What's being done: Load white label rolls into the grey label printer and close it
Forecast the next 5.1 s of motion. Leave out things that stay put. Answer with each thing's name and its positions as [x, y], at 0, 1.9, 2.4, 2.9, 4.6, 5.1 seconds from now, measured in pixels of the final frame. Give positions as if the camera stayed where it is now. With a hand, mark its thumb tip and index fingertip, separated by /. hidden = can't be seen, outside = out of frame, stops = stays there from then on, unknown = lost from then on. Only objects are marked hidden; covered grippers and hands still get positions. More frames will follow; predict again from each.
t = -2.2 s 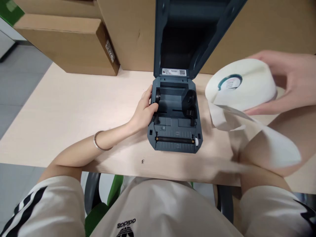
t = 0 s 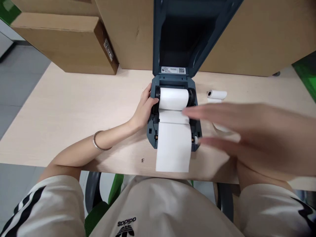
grey label printer lid: [187, 33] [177, 109] [182, 74] [189, 31] [187, 36] [187, 36]
large white label roll: [174, 99] [174, 99] [174, 99] [174, 99] [204, 90] [206, 90]
left hand: [155, 102]/[158, 82] [152, 81]/[164, 76] [154, 88]/[155, 80] [159, 110]/[156, 80] stops
right hand: [199, 139]/[179, 116] [185, 144]/[187, 132] unknown

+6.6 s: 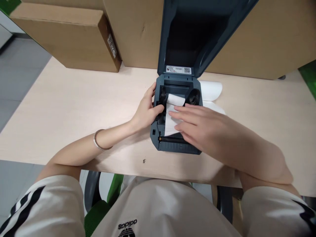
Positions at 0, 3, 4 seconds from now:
left hand: [162, 108]/[162, 80] [151, 86]/[160, 87] [167, 108]/[159, 83]

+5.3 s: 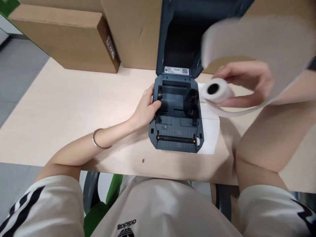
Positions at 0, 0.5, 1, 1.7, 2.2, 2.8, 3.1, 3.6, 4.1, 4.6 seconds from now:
grey label printer lid: [190, 34] [190, 34] [190, 34] [190, 34] [190, 34] [190, 34] [190, 34] [193, 35] [184, 84] [179, 110]
large white label roll: [202, 92] [202, 92] [206, 91] [219, 81] [177, 90] [176, 100] stops
small white label roll: hidden [222, 93] hidden hidden hidden [215, 94] stops
left hand: [158, 106]/[164, 84] [157, 106]/[163, 84] [157, 107]/[163, 84] [157, 105]/[161, 83] [158, 105]/[161, 83] [158, 105]/[162, 82] [158, 105]/[158, 83] [152, 84]/[164, 83] [138, 72]/[150, 77] [169, 96]/[159, 70]

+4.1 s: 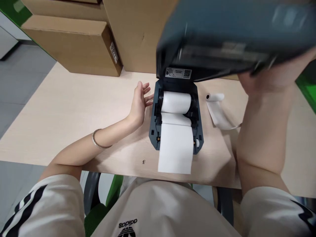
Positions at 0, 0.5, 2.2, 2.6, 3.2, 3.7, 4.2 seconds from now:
grey label printer lid: [184, 86] [179, 112] [181, 115] [182, 113] [197, 102] [198, 32] [199, 27]
left hand: [139, 75]/[151, 80] [169, 98]/[159, 74] unknown

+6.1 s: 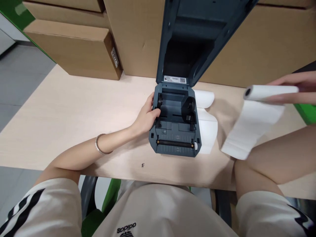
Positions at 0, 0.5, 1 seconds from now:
small white label roll: hidden [178, 97] [170, 111]

